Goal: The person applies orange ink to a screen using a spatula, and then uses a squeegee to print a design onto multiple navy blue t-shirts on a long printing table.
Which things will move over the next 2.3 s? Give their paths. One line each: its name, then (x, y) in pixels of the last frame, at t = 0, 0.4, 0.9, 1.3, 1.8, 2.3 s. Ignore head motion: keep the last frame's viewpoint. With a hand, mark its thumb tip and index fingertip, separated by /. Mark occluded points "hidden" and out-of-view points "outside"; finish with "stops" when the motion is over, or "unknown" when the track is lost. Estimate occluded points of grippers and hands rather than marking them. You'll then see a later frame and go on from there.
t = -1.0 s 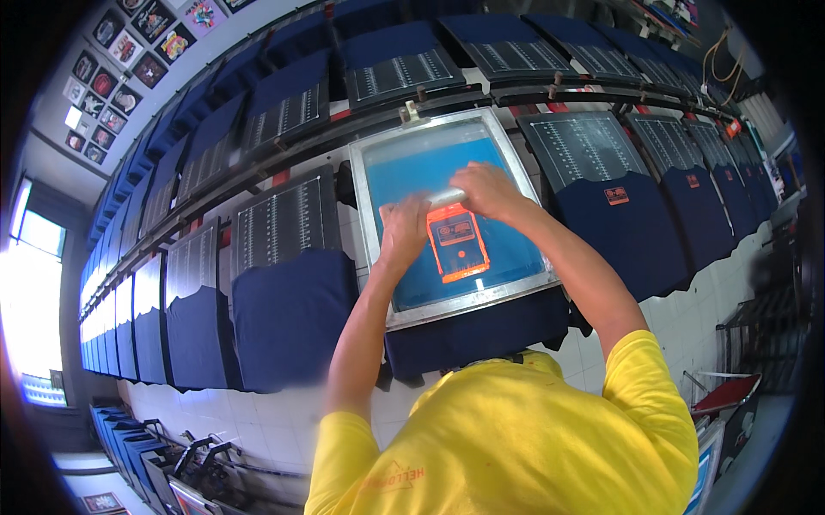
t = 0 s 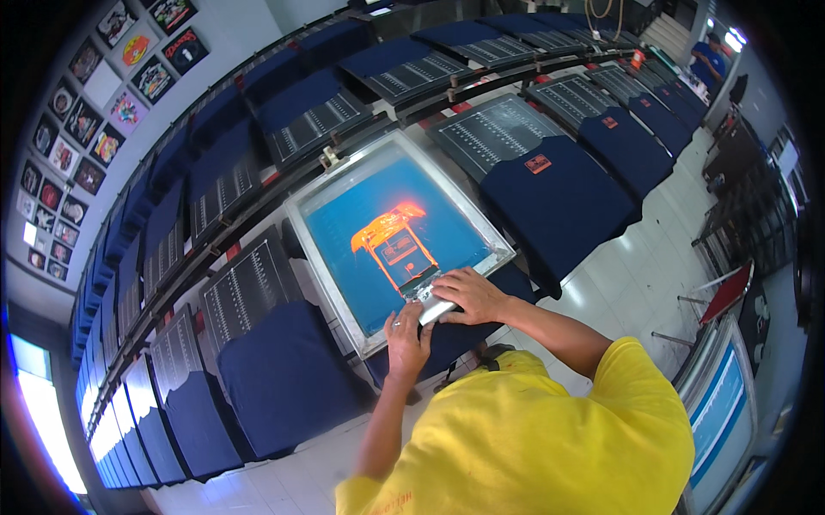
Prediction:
aluminium printing screen with blue mesh: (393, 234) (390, 238) (392, 238) (391, 235) (331, 288) (293, 362)
metal-handled squeegee: (429, 299) (433, 296) (430, 306) (432, 304) (383, 380) (358, 439)
left hand: (425, 324)/(418, 306) (356, 320)/(330, 309) (354, 316)/(324, 310) (349, 319)/(324, 308) (305, 405)/(279, 396) (300, 470)/(275, 463)
right hand: (444, 315)/(437, 290) (478, 242)/(483, 227) (470, 229)/(481, 221) (474, 231)/(483, 218) (424, 288)/(426, 261) (370, 346)/(367, 317)

